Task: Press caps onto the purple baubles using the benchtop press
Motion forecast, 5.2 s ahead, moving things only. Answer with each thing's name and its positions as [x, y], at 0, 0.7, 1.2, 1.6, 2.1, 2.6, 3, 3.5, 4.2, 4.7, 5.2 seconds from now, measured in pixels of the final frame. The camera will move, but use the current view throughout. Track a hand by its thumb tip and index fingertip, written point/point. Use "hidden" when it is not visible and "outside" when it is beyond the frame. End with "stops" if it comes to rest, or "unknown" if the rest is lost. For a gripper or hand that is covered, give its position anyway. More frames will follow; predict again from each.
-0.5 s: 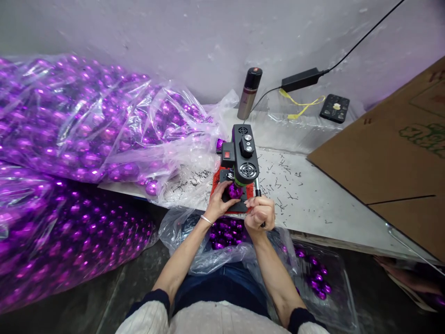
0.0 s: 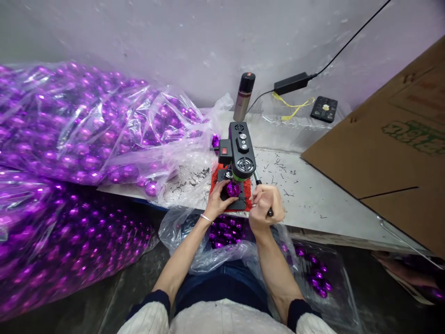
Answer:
shiny purple bauble: hidden hidden [198, 175] [209, 186] [214, 187] [226, 186] [229, 188] [228, 188] [231, 190] [222, 185] [232, 190]
left hand: [237, 197]/[230, 181] [198, 186]/[192, 173] [198, 172]/[195, 169] [209, 184]/[207, 175] [214, 187]/[211, 178] [230, 194]/[221, 178] [232, 197]/[226, 180] [230, 198]/[226, 180] [233, 199]/[228, 182] [225, 193]/[218, 179] [235, 198]/[230, 182]
right hand: [262, 194]/[252, 203] [261, 193]/[252, 204] [259, 194]/[251, 205] [258, 194]/[252, 205] [264, 183]/[256, 199] [262, 185]/[256, 201] [261, 187]/[255, 201] [261, 190]/[253, 202] stops

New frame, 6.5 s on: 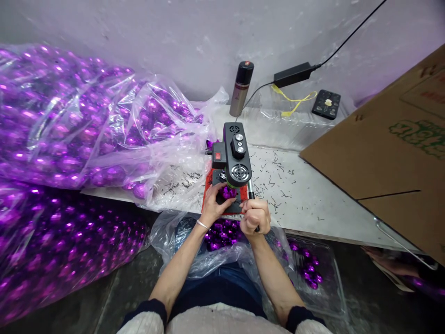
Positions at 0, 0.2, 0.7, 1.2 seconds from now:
shiny purple bauble: [229, 192] [229, 192] [229, 192] [231, 231]
left hand: [234, 198]/[226, 184] [234, 197]/[225, 184] [233, 198]/[225, 184] [238, 249]/[232, 224]
right hand: [252, 217]/[242, 217] [252, 217]/[242, 217] [252, 209]/[245, 217] [256, 204]/[247, 213]

